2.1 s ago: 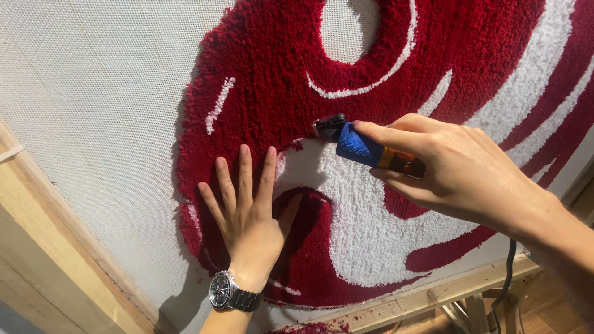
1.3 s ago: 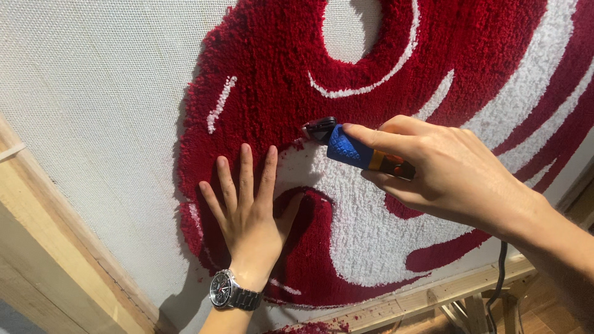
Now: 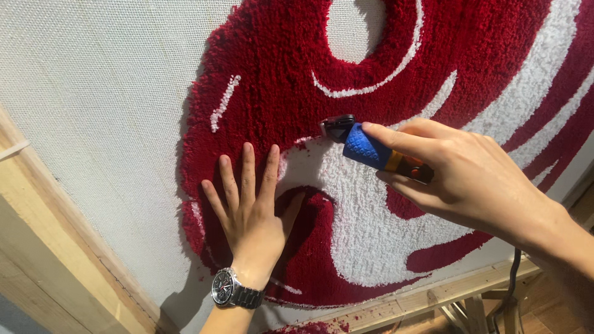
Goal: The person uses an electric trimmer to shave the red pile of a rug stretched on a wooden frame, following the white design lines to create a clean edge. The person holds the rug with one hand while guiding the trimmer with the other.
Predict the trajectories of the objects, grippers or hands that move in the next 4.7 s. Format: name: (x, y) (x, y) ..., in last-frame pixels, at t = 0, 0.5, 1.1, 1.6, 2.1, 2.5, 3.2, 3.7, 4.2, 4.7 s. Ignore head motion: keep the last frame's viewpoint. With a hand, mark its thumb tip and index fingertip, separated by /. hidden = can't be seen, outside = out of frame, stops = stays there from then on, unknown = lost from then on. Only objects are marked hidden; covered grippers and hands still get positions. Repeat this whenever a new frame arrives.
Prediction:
electric trimmer with blue grip: (386, 157) (377, 157) (390, 157) (381, 157) (374, 158) (370, 158) (374, 159) (366, 160) (360, 162) (356, 160)
left hand: (255, 225)/(272, 151) (263, 210)/(273, 150) (256, 224)/(273, 151) (255, 220)/(272, 151) (275, 215)/(271, 149) (256, 221)/(272, 151) (252, 225)/(270, 151) (305, 199)/(256, 152) stops
right hand: (387, 183)/(365, 123) (376, 179)/(356, 124) (393, 181)/(369, 123) (381, 179)/(362, 123) (373, 182)/(354, 124) (371, 180)/(349, 126) (376, 182)/(351, 129) (369, 181)/(343, 130) (371, 181)/(336, 133) (373, 174)/(326, 140)

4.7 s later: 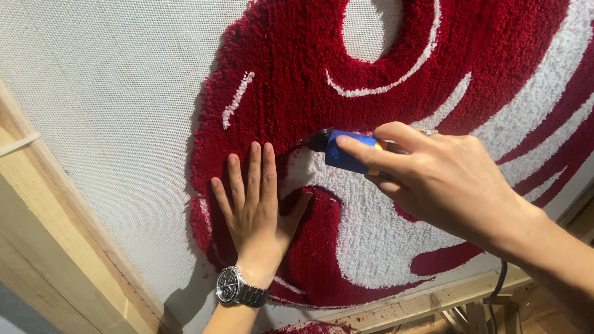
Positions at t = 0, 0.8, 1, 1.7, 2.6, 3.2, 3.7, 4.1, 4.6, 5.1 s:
electric trimmer with blue grip: (369, 159) (420, 224) (408, 245) (355, 275) (300, 231) (284, 229) (281, 224) (281, 220) (286, 216) (293, 213)
left hand: (313, 198)/(266, 149) (308, 212)/(285, 163) (318, 228)/(304, 189) (369, 274)/(364, 254) (317, 292)/(286, 218) (293, 283)/(278, 215) (288, 277)/(272, 211) (288, 274)/(273, 206) (295, 270)/(279, 204) (303, 270)/(287, 199)
right hand: (386, 174)/(340, 138) (411, 236)/(409, 194) (406, 248)/(392, 248) (359, 276)/(338, 251) (304, 232)/(288, 244) (286, 228)/(276, 246) (283, 224)/(273, 243) (284, 219)/(275, 238) (291, 215)/(279, 233) (295, 210)/(283, 228)

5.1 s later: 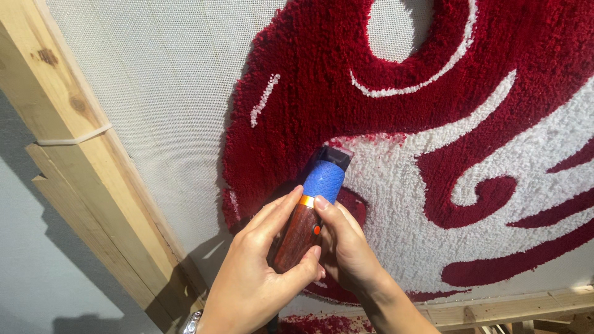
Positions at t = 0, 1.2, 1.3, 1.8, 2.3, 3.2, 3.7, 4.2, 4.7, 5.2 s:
electric trimmer with blue grip: (311, 201) (326, 198) (321, 201) (307, 197) (307, 191) (305, 197) (307, 193) (311, 190) (307, 193) (313, 188)
left hand: (315, 251)/(305, 188) (328, 249)/(320, 188) (324, 253)/(315, 193) (301, 239)/(302, 185) (301, 230)/(305, 177) (297, 241)/(300, 184) (302, 234)/(305, 181) (307, 229)/(308, 176) (303, 237)/(304, 181) (308, 229)/(309, 176)
right hand: (315, 199)/(303, 215) (338, 197)/(312, 204) (332, 200)/(305, 207) (310, 195)/(299, 220) (310, 187)/(296, 217) (312, 195)/(295, 222) (313, 189)/(296, 217) (319, 186)/(301, 215) (314, 190)/(295, 221) (319, 183)/(300, 207)

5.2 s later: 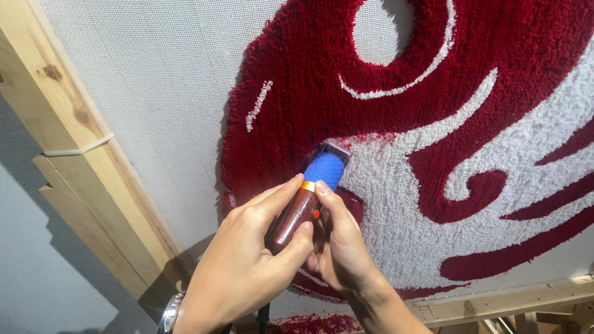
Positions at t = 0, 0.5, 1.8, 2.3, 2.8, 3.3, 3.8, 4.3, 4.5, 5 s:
electric trimmer with blue grip: (311, 187) (316, 186) (316, 185) (324, 184) (331, 186) (317, 186) (330, 184) (341, 181) (345, 180) (354, 179)
left hand: (307, 225)/(307, 175) (314, 223)/(314, 177) (314, 224)/(316, 177) (323, 225)/(321, 176) (332, 229)/(332, 183) (318, 228)/(314, 178) (330, 225)/(329, 179) (344, 224)/(344, 179) (347, 222)/(348, 181) (358, 219)/(360, 184)
right hand: (317, 183)/(299, 206) (325, 181)/(307, 197) (325, 183)/(308, 196) (333, 182)/(316, 191) (342, 182)/(320, 191) (325, 183)/(305, 198) (338, 181)/(322, 194) (349, 179)/(335, 200) (352, 178)/(337, 197) (363, 177)/(349, 197)

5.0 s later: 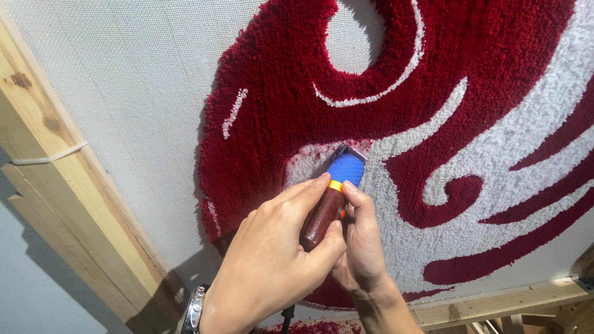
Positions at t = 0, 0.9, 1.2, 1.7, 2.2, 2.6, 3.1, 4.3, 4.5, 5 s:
electric trimmer with blue grip: (336, 186) (355, 183) (358, 182) (349, 196) (351, 188) (359, 184) (369, 183) (376, 179) (382, 188) (404, 266)
left hand: (337, 227)/(340, 192) (356, 222)/(353, 191) (360, 220)/(357, 194) (357, 240)/(349, 187) (355, 232)/(348, 181) (365, 225)/(356, 180) (374, 224)/(367, 178) (383, 217)/(374, 174) (389, 215)/(380, 175) (345, 222)/(340, 204)
right hand: (346, 183)/(332, 204) (364, 180)/(348, 201) (367, 180)/(351, 200) (358, 193)/(347, 212) (360, 186)/(345, 203) (369, 181)/(351, 196) (379, 181)/(363, 197) (385, 177)/(370, 194) (393, 187)/(369, 226) (406, 261)/(386, 250)

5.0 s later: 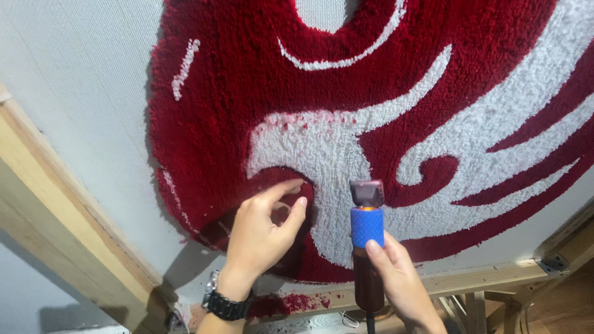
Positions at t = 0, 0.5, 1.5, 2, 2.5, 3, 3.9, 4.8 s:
electric trimmer with blue grip: (368, 247) (379, 287) (331, 296) (322, 296) (328, 295) (330, 292) (330, 289) (327, 287)
left hand: (304, 201)/(303, 182) (319, 253)/(317, 242) (316, 283)/(319, 284) (307, 282)/(306, 276) (311, 279)/(311, 281) (312, 277)/(312, 281) (312, 272)/(313, 273) (311, 270)/(311, 270)
right hand: (369, 242)/(352, 230) (367, 286)/(369, 281) (325, 295)/(319, 275) (310, 295)/(314, 273) (314, 293)/(317, 275) (317, 292)/(320, 273) (317, 287)/(316, 270) (314, 284)/(312, 269)

